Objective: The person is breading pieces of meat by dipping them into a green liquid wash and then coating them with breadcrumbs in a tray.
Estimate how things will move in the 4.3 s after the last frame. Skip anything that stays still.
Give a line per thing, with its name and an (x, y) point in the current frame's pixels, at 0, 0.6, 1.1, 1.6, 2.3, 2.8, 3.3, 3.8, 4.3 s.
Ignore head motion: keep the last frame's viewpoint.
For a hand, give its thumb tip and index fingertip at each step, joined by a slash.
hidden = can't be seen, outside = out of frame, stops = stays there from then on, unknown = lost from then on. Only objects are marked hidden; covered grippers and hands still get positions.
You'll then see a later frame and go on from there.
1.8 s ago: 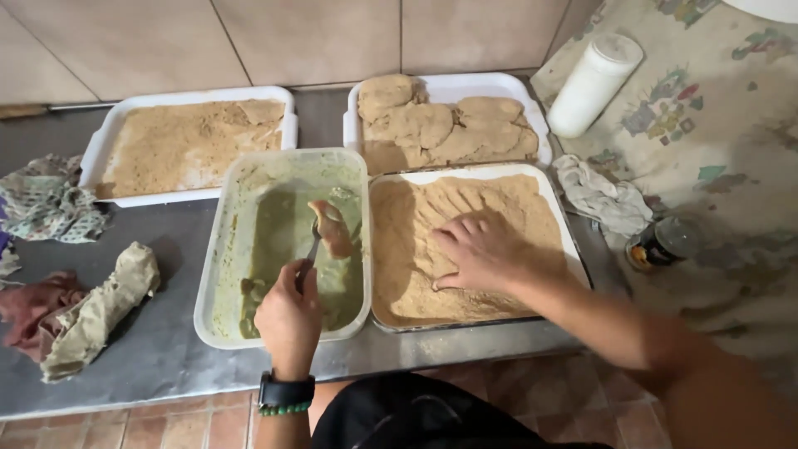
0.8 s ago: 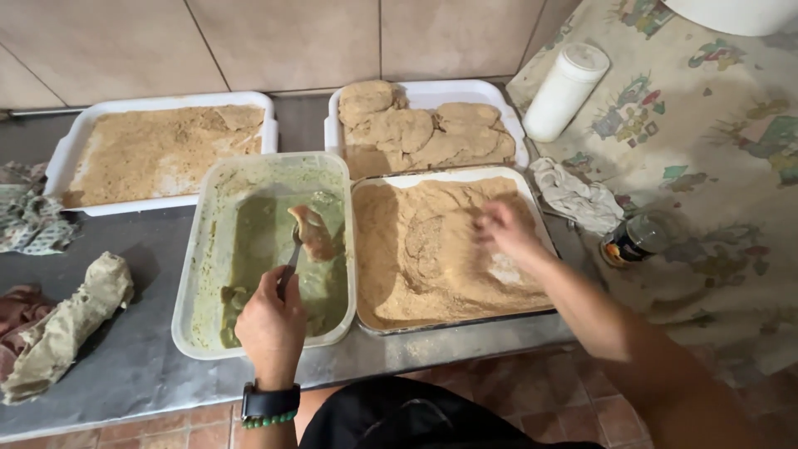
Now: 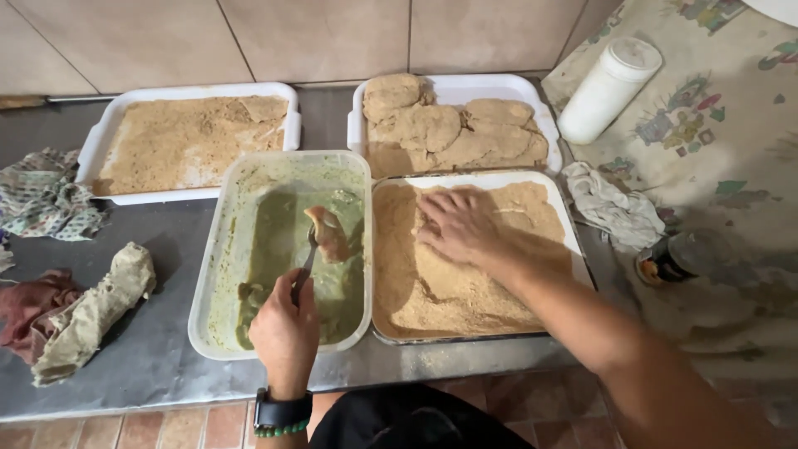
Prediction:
breaded oval cutlet: hidden hidden (465, 257) hidden hidden hidden hidden hidden (484, 262)
right hand: (414, 233)/(417, 197) (398, 280)/(394, 235) (470, 254)/(493, 249) (454, 252)/(440, 236) (469, 206)/(439, 172) (395, 230)/(399, 184) (420, 257)/(428, 208) (454, 277)/(454, 255) (510, 218)/(507, 199)

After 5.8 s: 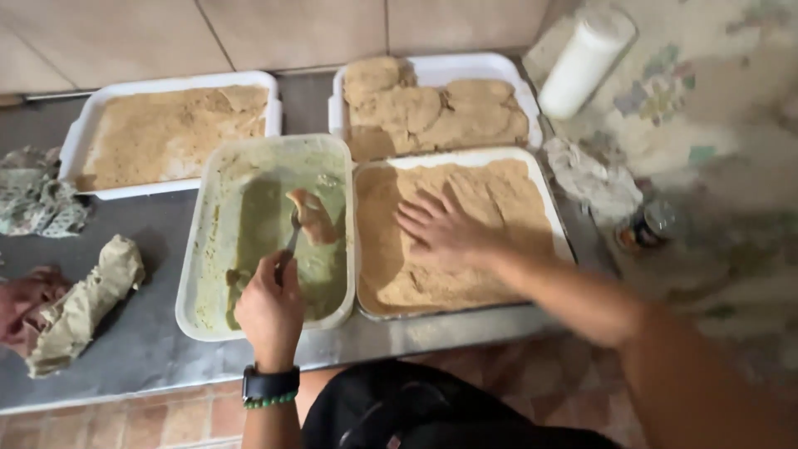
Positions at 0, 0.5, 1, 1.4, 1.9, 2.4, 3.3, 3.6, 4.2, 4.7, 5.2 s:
breaded oval cutlet: hidden (460, 236) (425, 236) (425, 236) hidden hidden (440, 213) (460, 233) hidden hidden hidden
right hand: (410, 250)/(394, 218) (462, 241)/(469, 212) (437, 290)/(428, 221) (454, 209)/(444, 182) (384, 232)/(381, 197) (373, 244)/(365, 211) (443, 216)/(440, 196) (447, 178)/(447, 160) (385, 241)/(411, 242) (414, 190)/(406, 163) (416, 214)/(400, 178)

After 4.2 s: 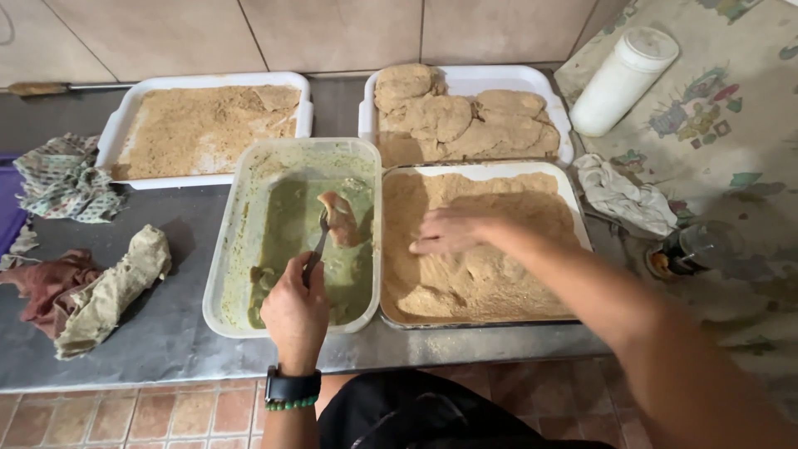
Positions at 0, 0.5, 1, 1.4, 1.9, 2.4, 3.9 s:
metal fork: (320, 242) (321, 240) (321, 245) (320, 242) (319, 243) (317, 241) (276, 226)
breaded oval cutlet: hidden hidden hidden hidden (498, 250) (554, 169) (506, 98)
larger chicken fillet: (339, 218) (342, 217) (343, 220) (342, 220) (341, 219) (340, 216) (293, 190)
left hand: (318, 268)/(311, 261) (318, 267)/(313, 260) (318, 269)/(315, 262) (319, 267)/(313, 258) (317, 266)/(313, 258) (314, 267)/(308, 260) (284, 254)/(271, 242)
right hand: (414, 249)/(438, 253) (448, 201)/(440, 173) (448, 225)/(434, 188) (474, 208)/(468, 188) (512, 240)/(509, 236) (554, 154)/(558, 147) (373, 207)/(353, 210)

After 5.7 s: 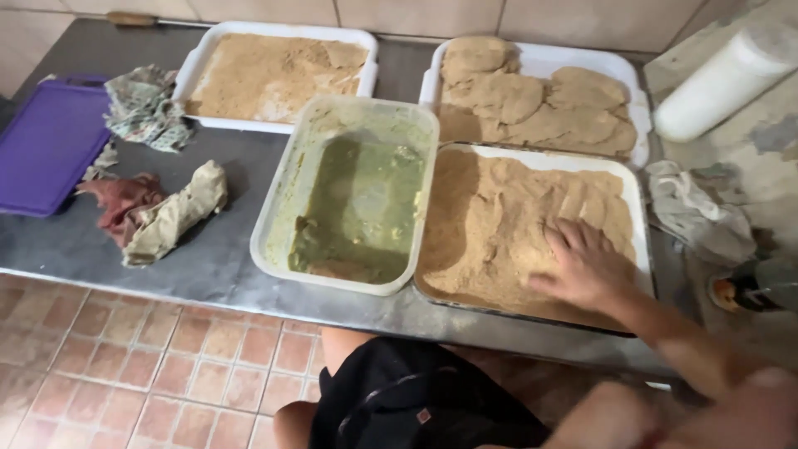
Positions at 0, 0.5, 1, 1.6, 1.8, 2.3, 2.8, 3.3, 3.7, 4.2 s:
metal fork: hidden hidden (279, 249) (302, 219) (308, 210) (322, 191) (309, 180) (347, 184) (374, 187) (366, 188)
small chicken fillet: (339, 269) (339, 269) (339, 269) (339, 269) (339, 269) (346, 187) (334, 183) (336, 182) (399, 187) (392, 161)
right hand: (530, 275)/(548, 229) (482, 203)/(474, 166) (442, 232)/(443, 183) (446, 229)/(446, 177) (443, 228)/(444, 180) (446, 228)/(446, 175) (452, 227)/(448, 176) (453, 227)/(457, 188) (453, 229)/(451, 181) (445, 231)/(444, 196)

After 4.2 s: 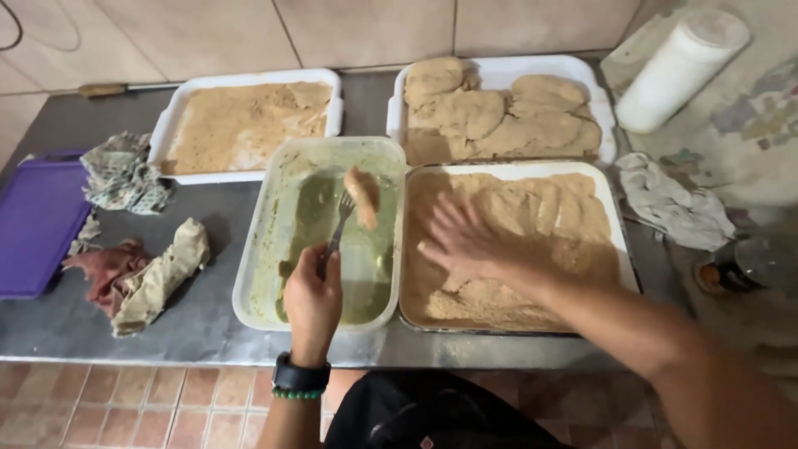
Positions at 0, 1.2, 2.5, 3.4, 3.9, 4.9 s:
small chicken fillet: (362, 197) (355, 207) stops
right hand: (423, 258)/(419, 222) (584, 245)/(592, 237) (441, 247)/(444, 198) (504, 236)/(522, 223) (492, 245)/(488, 234) (443, 222)/(446, 202)

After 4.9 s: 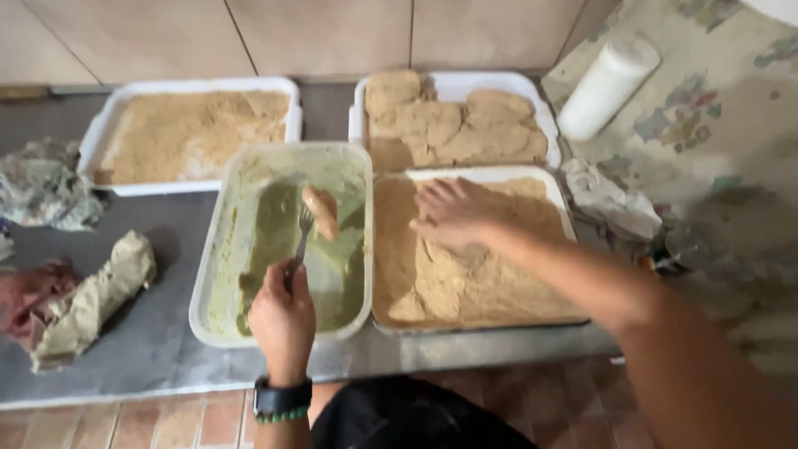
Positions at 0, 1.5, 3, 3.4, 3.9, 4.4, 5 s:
larger chicken fillet: hidden (465, 226) hidden hidden (469, 247) (473, 242) hidden
right hand: (414, 219)/(415, 200) (486, 192)/(479, 187) (401, 260)/(395, 217) (438, 222)/(428, 201) (463, 238)/(471, 210) (479, 287)/(471, 222) (436, 203)/(423, 175)

